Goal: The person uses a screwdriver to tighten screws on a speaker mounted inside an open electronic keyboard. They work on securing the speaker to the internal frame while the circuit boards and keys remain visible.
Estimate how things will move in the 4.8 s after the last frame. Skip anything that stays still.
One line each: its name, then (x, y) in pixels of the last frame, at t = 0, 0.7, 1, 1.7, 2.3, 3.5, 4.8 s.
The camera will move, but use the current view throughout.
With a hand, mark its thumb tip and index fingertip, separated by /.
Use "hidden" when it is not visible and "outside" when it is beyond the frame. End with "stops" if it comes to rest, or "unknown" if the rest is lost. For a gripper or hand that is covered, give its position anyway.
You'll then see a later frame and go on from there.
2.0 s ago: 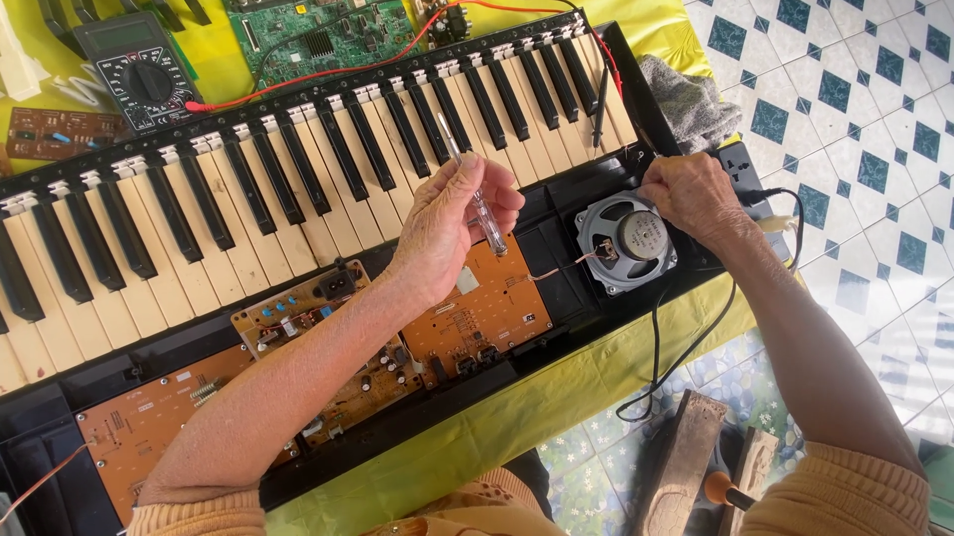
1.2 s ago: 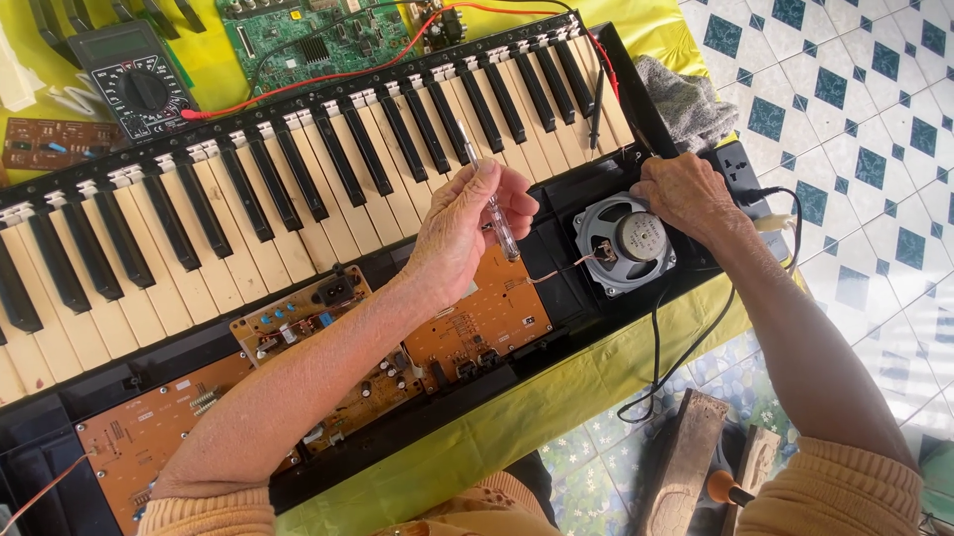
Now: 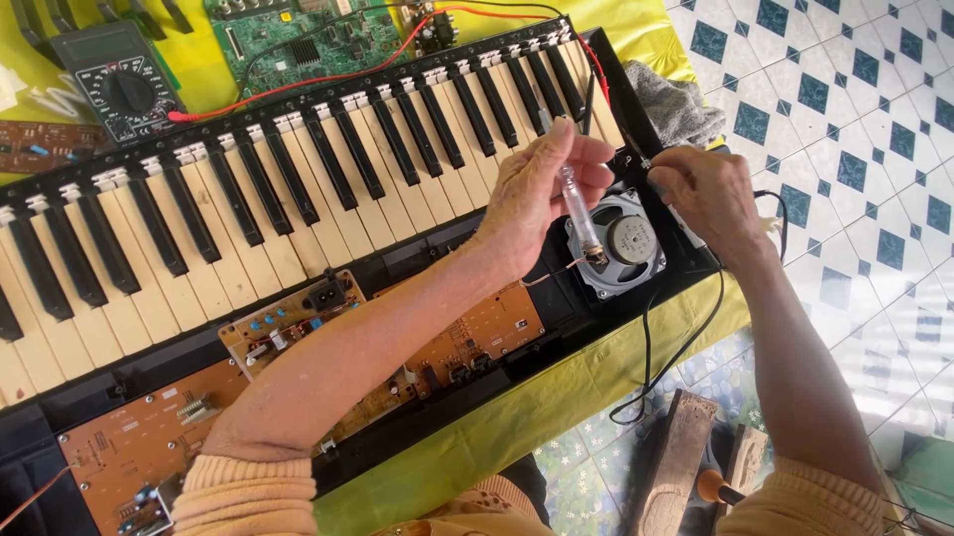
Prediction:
clear-handled tester screwdriver: (571, 191) (741, 199) (715, 217) (700, 223) (694, 216) (691, 191) (686, 196)
left hand: (557, 123)/(604, 150) (644, 187)/(643, 199) (623, 198)/(624, 203) (626, 205)/(623, 202) (630, 201)/(624, 203) stops
right hand: (652, 167)/(651, 163) (769, 197)/(754, 194) (737, 213)/(724, 210) (718, 220)/(708, 217) (701, 217)/(698, 212) (671, 186)/(691, 175) (680, 195)/(704, 195)

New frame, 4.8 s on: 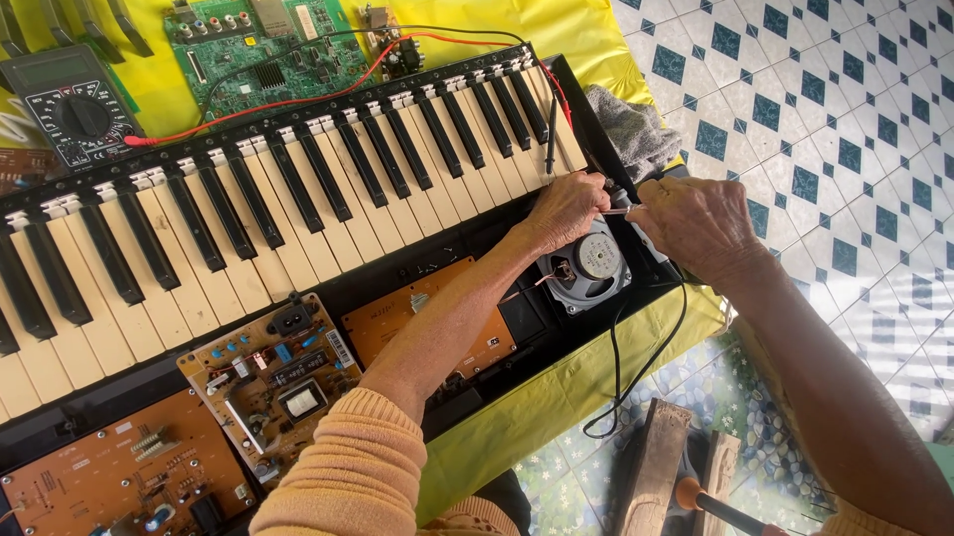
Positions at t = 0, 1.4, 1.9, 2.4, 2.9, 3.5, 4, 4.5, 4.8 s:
right hand: (638, 209)/(661, 209) (637, 211)/(646, 202) (631, 205)/(657, 211) (634, 208)/(642, 203) (627, 217)/(635, 207) (616, 232)/(620, 214) (628, 207)/(631, 212) (634, 208)/(633, 210) (627, 216)/(633, 216)

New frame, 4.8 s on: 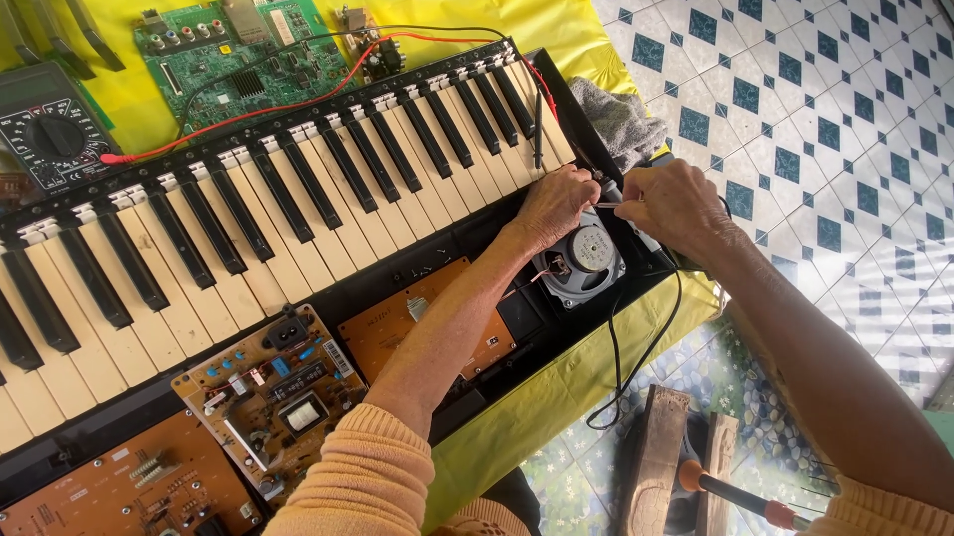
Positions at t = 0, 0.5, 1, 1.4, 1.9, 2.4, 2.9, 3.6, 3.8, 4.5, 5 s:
right hand: (618, 209)/(623, 208) (633, 203)/(634, 209) (626, 213)/(634, 212) (624, 226)/(631, 227) (628, 220)/(638, 220) (621, 225)/(635, 225) (623, 220)/(637, 220) (623, 222)/(635, 223) (624, 224)/(636, 223) (624, 214)/(632, 223) (631, 214)/(633, 215)

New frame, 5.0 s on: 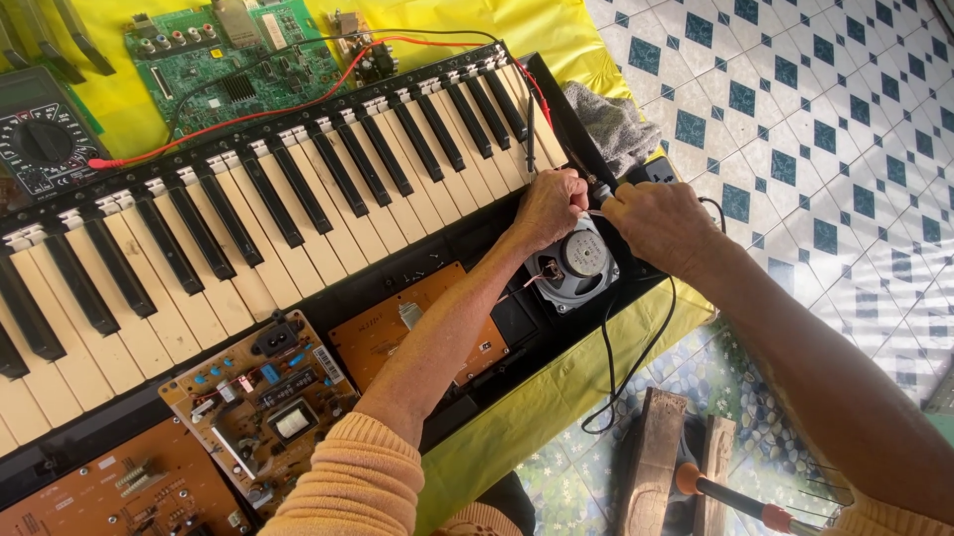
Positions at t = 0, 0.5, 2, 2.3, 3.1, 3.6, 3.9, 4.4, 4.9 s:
right hand: (625, 218)/(627, 219) (608, 215)/(619, 218) (614, 217)/(610, 206) (606, 208)/(620, 213) (606, 216)/(615, 218) (610, 218)/(622, 228) (619, 219)/(616, 214) (607, 214)/(616, 221) (613, 232)/(604, 215)

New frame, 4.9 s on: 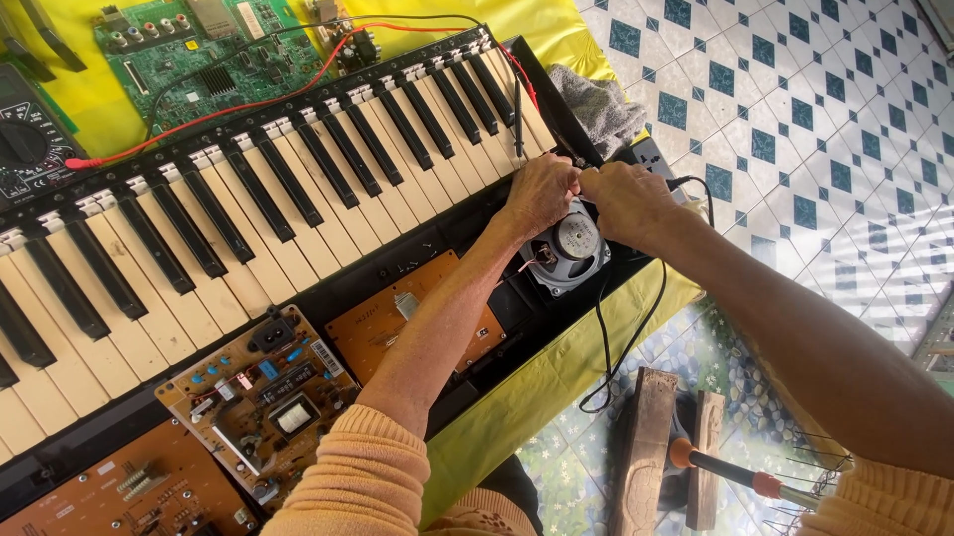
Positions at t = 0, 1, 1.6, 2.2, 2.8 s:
right hand: (602, 213)/(593, 197) (605, 193)/(604, 197) (616, 203)/(613, 203) (614, 194)/(618, 197) (617, 195)/(621, 201)

